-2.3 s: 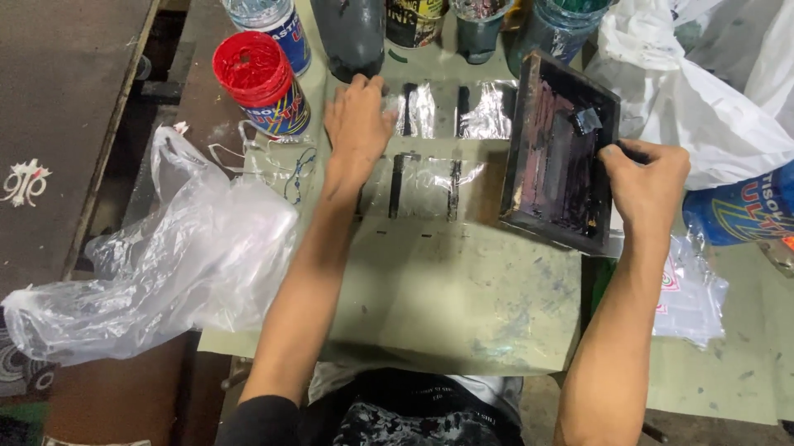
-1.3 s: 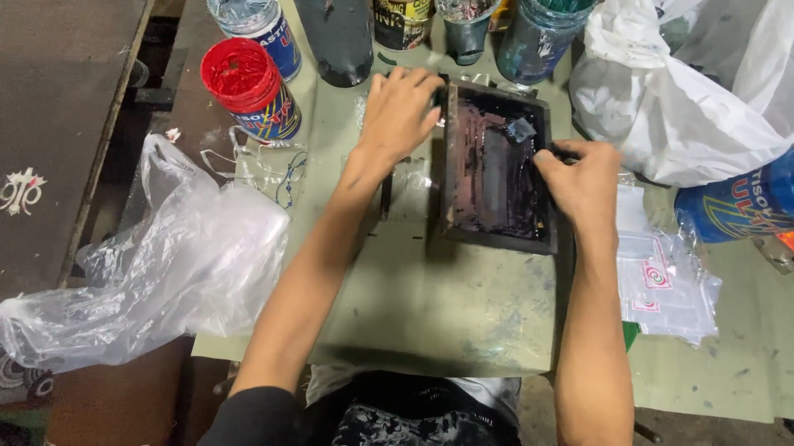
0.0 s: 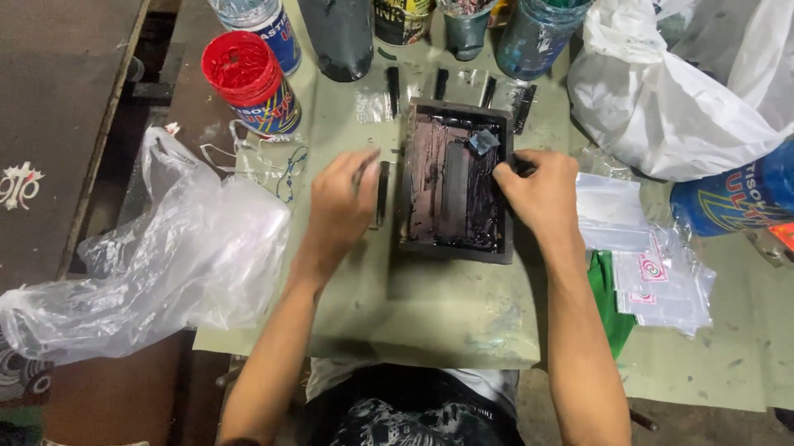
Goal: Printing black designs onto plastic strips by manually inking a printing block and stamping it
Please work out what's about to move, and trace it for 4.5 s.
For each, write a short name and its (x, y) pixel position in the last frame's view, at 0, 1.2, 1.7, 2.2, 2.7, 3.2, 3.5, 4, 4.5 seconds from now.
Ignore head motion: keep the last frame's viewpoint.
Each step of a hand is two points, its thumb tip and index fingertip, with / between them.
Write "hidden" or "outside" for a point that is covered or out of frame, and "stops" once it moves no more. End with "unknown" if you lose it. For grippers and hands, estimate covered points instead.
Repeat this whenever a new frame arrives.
wooden screen printing frame: (457, 181) (437, 194) stops
small blue squeegee: (484, 141) (484, 141) (461, 151) (441, 158) (453, 178) (442, 143) (433, 151) (428, 152) (421, 170)
left hand: (376, 161)/(381, 149) (397, 154)/(391, 135) (395, 141)/(398, 123) (395, 143)/(398, 126) (394, 141)/(401, 125) (396, 141)/(402, 114) stops
right hand: (507, 167)/(508, 165) (477, 182)/(492, 178) (474, 157)/(458, 146) (467, 168)/(459, 144) (463, 199)/(465, 189) (452, 155)/(454, 145) (447, 156)/(441, 154) (439, 155)/(435, 156) (437, 185)/(432, 190)

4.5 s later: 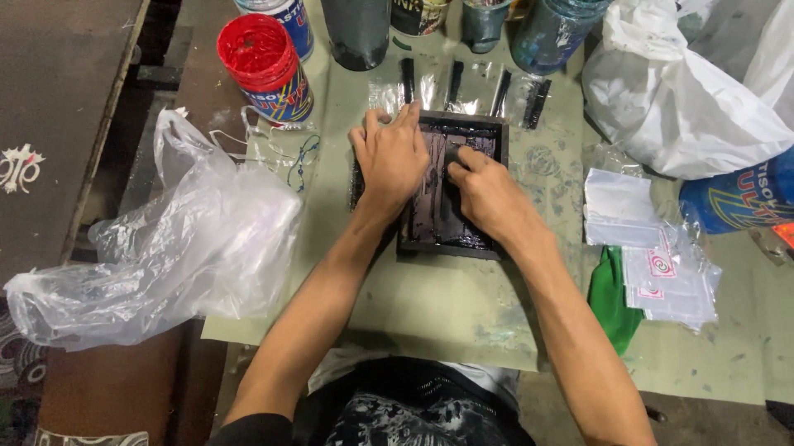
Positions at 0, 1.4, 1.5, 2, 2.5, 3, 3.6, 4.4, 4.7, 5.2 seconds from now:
wooden screen printing frame: (452, 185) (452, 185) (452, 185) (454, 187) (454, 187) (539, 163) (582, 159) (495, 193) stops
small blue squeegee: (452, 159) (451, 189) (450, 201) (484, 147) (493, 155) (581, 135) (628, 137) (527, 165) stops
clear plastic strip with black bars: hidden hidden hidden hidden (394, 189) (420, 188) (417, 191) (428, 192) stops
left hand: (413, 131)/(418, 107) (415, 132)/(420, 109) (413, 131)/(419, 108) (418, 123)/(419, 107) (381, 174)/(361, 95) (377, 180)/(359, 98) (359, 182)/(355, 109) (440, 150)/(448, 124) (423, 153)/(433, 121) (423, 155)/(434, 129)
right hand: (456, 176)/(450, 181) (460, 201)/(456, 213) (464, 213)/(459, 227) (483, 159)/(483, 140) (498, 178)/(505, 185) (583, 153)/(591, 140) (632, 159)/(654, 178) (544, 180)/(547, 183) (546, 178)/(551, 184) (543, 178)/(550, 177)

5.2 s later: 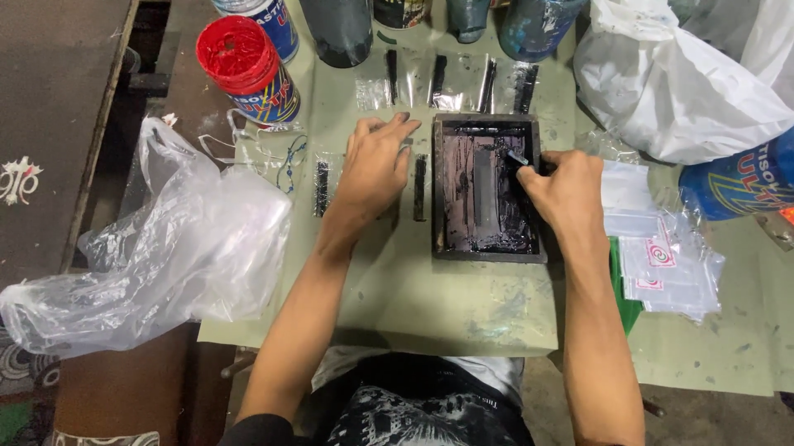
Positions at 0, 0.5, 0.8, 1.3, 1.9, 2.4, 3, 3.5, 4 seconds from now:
small blue squeegee: (516, 157) (523, 155) (513, 159) (510, 160) (496, 170) (515, 150) (506, 187) (499, 210) (507, 137)
clear plastic strip with black bars: (411, 187) (410, 189) (410, 188) (410, 188) (350, 186) stops
left hand: (405, 151)/(416, 124) (400, 170)/(399, 123) (400, 170)/(397, 121) (402, 168)/(399, 122) (447, 144)/(451, 121) (446, 137)/(445, 111) (450, 131)/(446, 112) stops
right hand: (531, 169)/(539, 168) (536, 170)/(543, 170) (527, 170)/(531, 172) (517, 181)/(537, 166) (509, 183)/(499, 159) (512, 161)/(519, 132) (510, 198)/(514, 201) (507, 216)/(501, 208) (512, 143)/(514, 129)

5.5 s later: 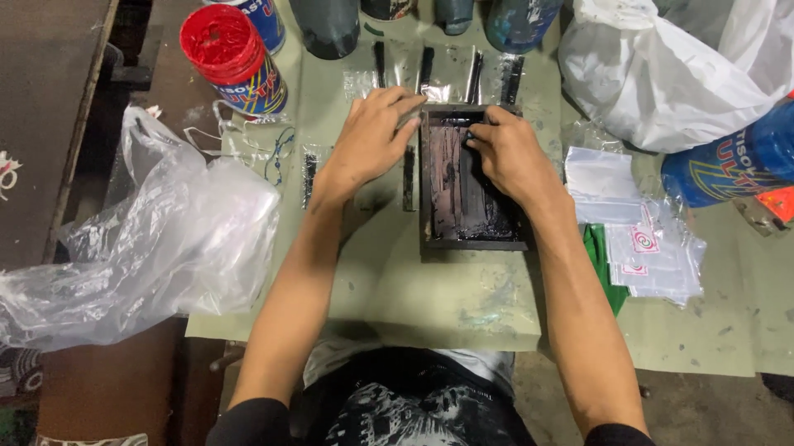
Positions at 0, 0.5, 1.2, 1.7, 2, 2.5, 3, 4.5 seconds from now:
small blue squeegee: (473, 134) (501, 110) (496, 113) (484, 129) (474, 141) (474, 130) (471, 162) (473, 195)
left hand: (417, 119)/(423, 99) (420, 132)/(415, 98) (430, 146)/(432, 113) (447, 126)/(436, 92) (457, 127)/(439, 104) (453, 129)/(441, 105) (448, 129)/(440, 105) (446, 131)/(439, 108)
right hand: (473, 137)/(467, 139) (498, 113)/(497, 104) (500, 117)/(498, 108) (482, 138)/(478, 126) (481, 147)/(473, 148) (470, 139)/(468, 134) (477, 185)/(467, 187) (484, 207)/(469, 212)

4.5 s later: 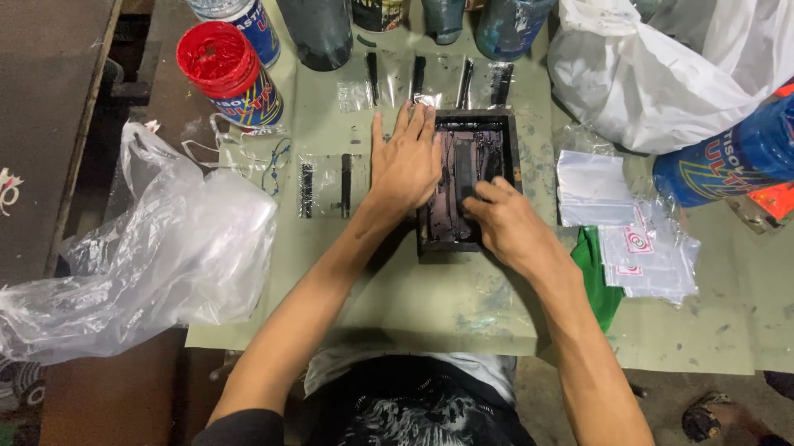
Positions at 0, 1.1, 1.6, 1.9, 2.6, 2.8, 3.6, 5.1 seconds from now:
wooden screen printing frame: (468, 181) (468, 179) (467, 180) (469, 180) (468, 180) (467, 181) (474, 180) (511, 164)
small blue squeegee: (468, 198) (472, 144) (470, 174) (464, 137) (469, 207) (486, 167) hidden (379, 246)
left hand: (439, 136)/(432, 114) (445, 132)/(432, 112) (443, 130)/(433, 112) (443, 130)/(433, 113) (443, 130)/(433, 113) (446, 132)/(434, 113) (449, 127)/(432, 100) (385, 172)/(392, 115)
right hand: (479, 210)/(464, 216) (482, 157)/(482, 141) (470, 193)/(473, 188) (479, 150)/(474, 142) (476, 226)/(462, 225) (489, 172)/(477, 161) (647, 117)/(571, 68) (545, 139)/(553, 138)

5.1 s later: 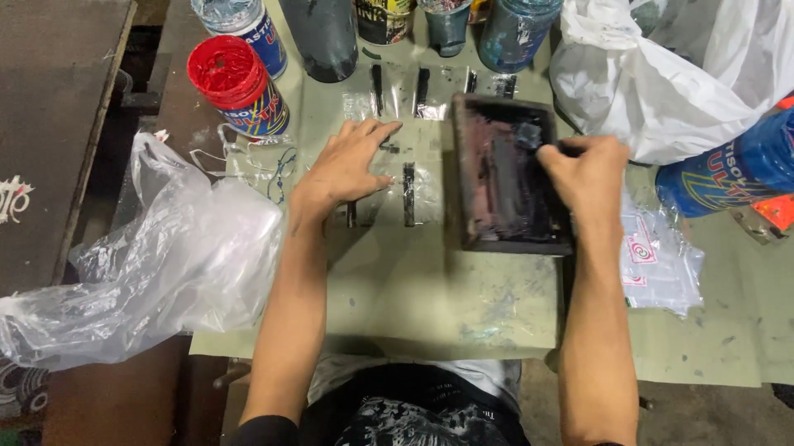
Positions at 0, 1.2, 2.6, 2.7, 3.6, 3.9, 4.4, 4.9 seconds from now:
wooden screen printing frame: (514, 175) (442, 251) (425, 287) stops
clear plastic strip with black bars: (397, 196) (397, 196) (422, 167) (424, 161) (440, 77) (443, 72) (434, 77) (432, 78)
left hand: (389, 183)/(397, 126) (366, 112)/(370, 93) (364, 166)/(383, 117) (364, 161)/(382, 115) (369, 53)/(387, 32) (363, 44)/(388, 12) (373, 90)/(344, 100) (361, 93)/(341, 88)
right hand: (548, 151)/(555, 150) (446, 213)/(443, 188) (485, 163)/(472, 145) (495, 147)/(486, 134) (500, 72)/(521, 56) (513, 54)/(528, 58) (533, 79)/(537, 74) (510, 99)/(521, 97)

